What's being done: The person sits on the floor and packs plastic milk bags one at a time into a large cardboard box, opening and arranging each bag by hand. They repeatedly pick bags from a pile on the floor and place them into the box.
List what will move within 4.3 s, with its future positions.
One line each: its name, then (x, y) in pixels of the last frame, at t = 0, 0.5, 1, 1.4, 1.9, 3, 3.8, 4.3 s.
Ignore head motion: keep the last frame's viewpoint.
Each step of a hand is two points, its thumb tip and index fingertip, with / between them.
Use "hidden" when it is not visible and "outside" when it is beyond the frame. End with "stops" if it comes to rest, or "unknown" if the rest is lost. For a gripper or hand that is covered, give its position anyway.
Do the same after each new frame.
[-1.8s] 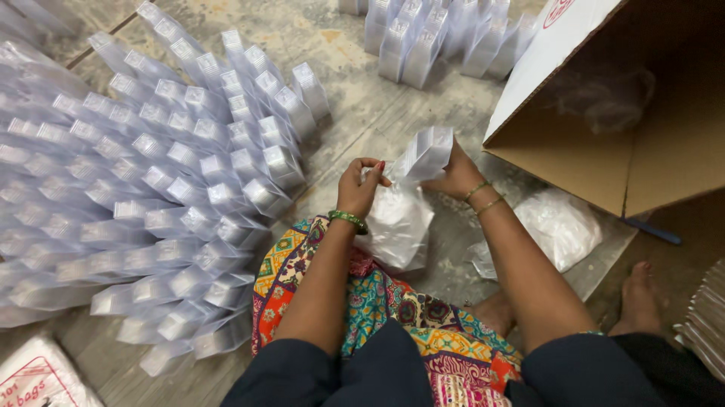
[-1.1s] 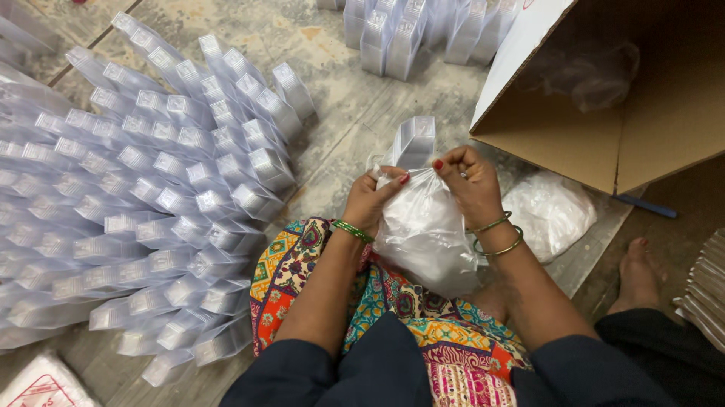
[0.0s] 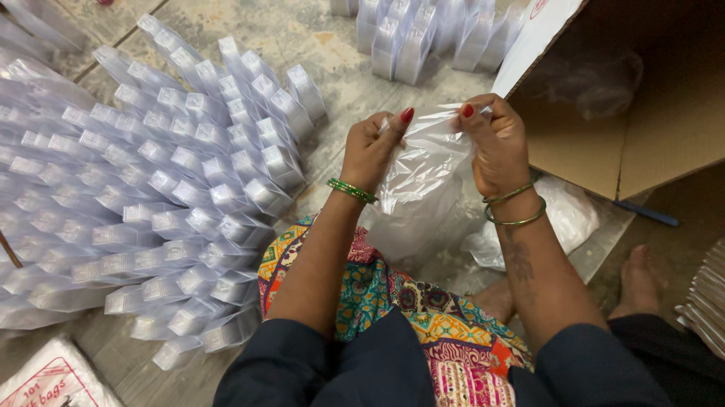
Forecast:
bunch of thin clear plastic bags: (421, 181) (420, 229) (415, 242) (419, 245) (414, 239) (383, 233) (414, 277) (345, 181)
single clear plastic bag: hidden hidden hidden hidden hidden (436, 160) (423, 168) (423, 168)
left hand: (407, 116)/(403, 139) (408, 165)/(409, 183) (405, 176)/(416, 184) (400, 177)/(414, 194) (393, 171)/(399, 178) (386, 177)/(377, 178) (433, 235)/(426, 230) (299, 105)/(309, 106)
right hand: (468, 112)/(469, 116) (461, 156)/(456, 165) (455, 176)/(448, 191) (458, 169)/(451, 188) (475, 177)/(454, 194) (446, 156)/(441, 142) (491, 137)/(495, 104) (504, 150)/(506, 98)

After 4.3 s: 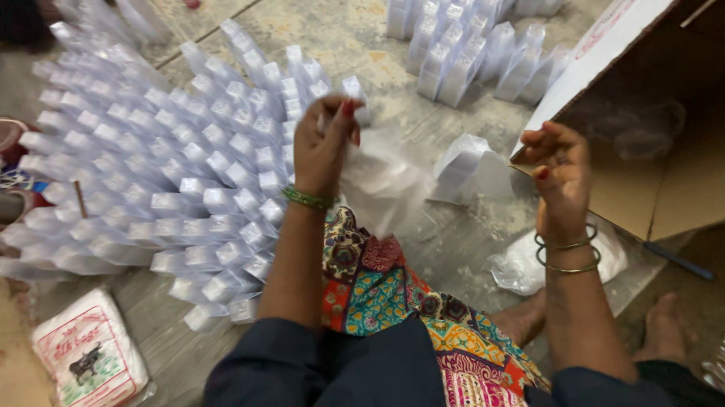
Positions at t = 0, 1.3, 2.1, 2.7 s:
bunch of thin clear plastic bags: (383, 181) (519, 170) (415, 121) (357, 183)
left hand: (353, 107)/(361, 109) (445, 221)/(439, 192) (300, 132)/(302, 130) (200, 214)/(187, 215)
right hand: (537, 169)/(545, 124) (548, 99)/(583, 74) (515, 59)/(524, 39) (506, 147)/(516, 128)

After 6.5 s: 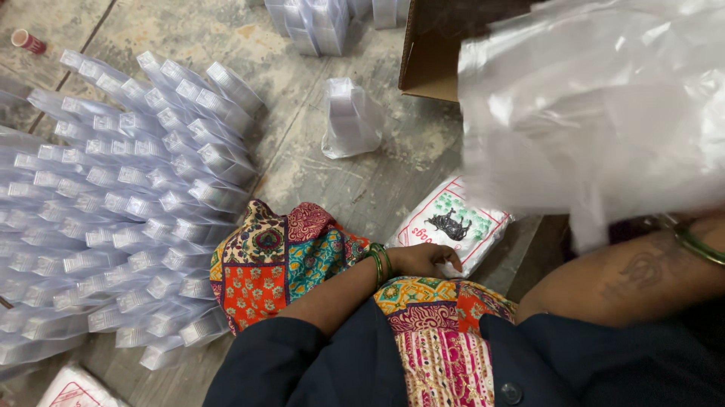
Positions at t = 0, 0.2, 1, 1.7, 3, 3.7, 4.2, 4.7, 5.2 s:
stack of clear plastic containers: (347, 115) (347, 115) (347, 115) (347, 115) (347, 115) (349, 114) (396, 114) (554, 48) (552, 11)
bunch of thin clear plastic bags: hidden (608, 95) (589, 109) (410, 209) (344, 209) (329, 173) (353, 185) (347, 196) (351, 189)
printed packet of milk bags: (451, 224) (451, 218) (450, 180) hidden (525, 168) (518, 164) stops
single clear plastic bag: (352, 124) (352, 124) (352, 124) (352, 124) (352, 124) (357, 117) (405, 117) (554, 52) (553, 15)
left hand: (448, 288)/(459, 272) (449, 279)/(458, 264) (454, 217)/(452, 193) (418, 171)/(392, 99) (325, 147)/(319, 148) (352, 123)/(329, 83) (376, 138)/(353, 88) (375, 143)/(356, 101) (377, 135)/(360, 97)

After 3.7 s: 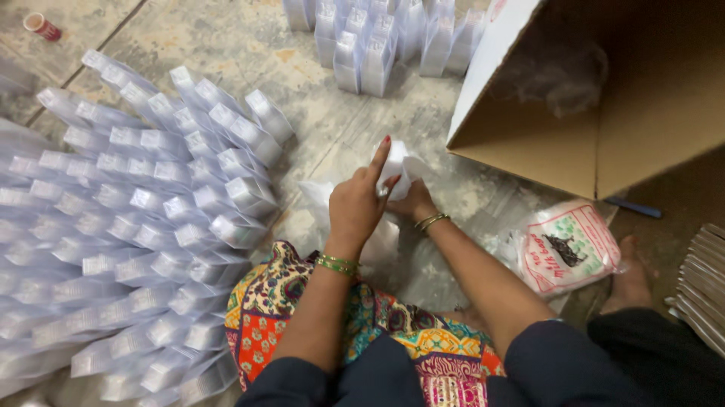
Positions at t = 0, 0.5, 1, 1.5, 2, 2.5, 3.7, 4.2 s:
stack of clear plastic containers: (395, 170) (451, 182) (605, 131) (604, 93) hidden hidden hidden hidden
bunch of thin clear plastic bags: (368, 232) (405, 260) (388, 262) (392, 254) (400, 252) (338, 209) (407, 248) (402, 243)
single clear plastic bag: (400, 172) (456, 182) (602, 133) (602, 95) hidden hidden hidden hidden
stack of clear plastic containers: (270, 115) (270, 115) (270, 115) (270, 115) (270, 115) (275, 106) (377, 175) (377, 175)
left hand: (398, 180)/(384, 140) (434, 211)/(418, 157) (424, 209)/(411, 163) (426, 199)/(411, 156) (401, 181)/(408, 176) (305, 145)/(319, 146) (396, 195)/(393, 175) (382, 179)/(391, 180)
right hand: (375, 201)/(385, 176) (413, 234)/(428, 217) (637, 131)/(613, 130) (648, 79)/(629, 68) (411, 179)/(407, 167) (287, 127)/(265, 85) (419, 177)/(422, 185) (428, 178)/(428, 181)

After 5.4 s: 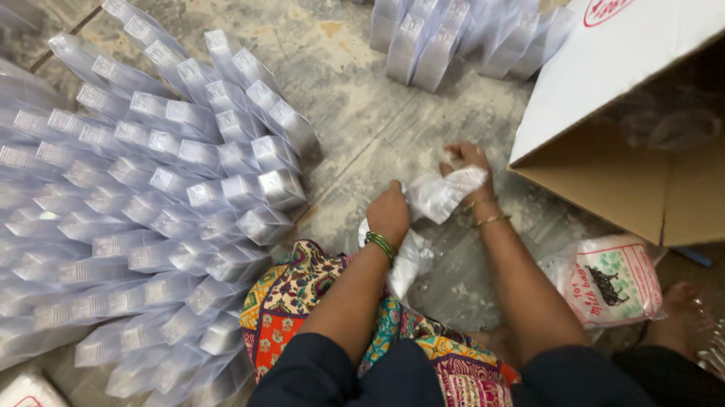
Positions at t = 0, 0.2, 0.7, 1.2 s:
stack of clear plastic containers: (435, 59) (435, 59) (427, 145) (451, 133)
left hand: (399, 197)/(396, 192) (404, 197)/(402, 194) (409, 203)/(407, 203) (408, 201)/(405, 197)
right hand: (437, 162)/(447, 143) (432, 75)/(470, 40) (426, 154)/(437, 121) (436, 160)/(446, 128)

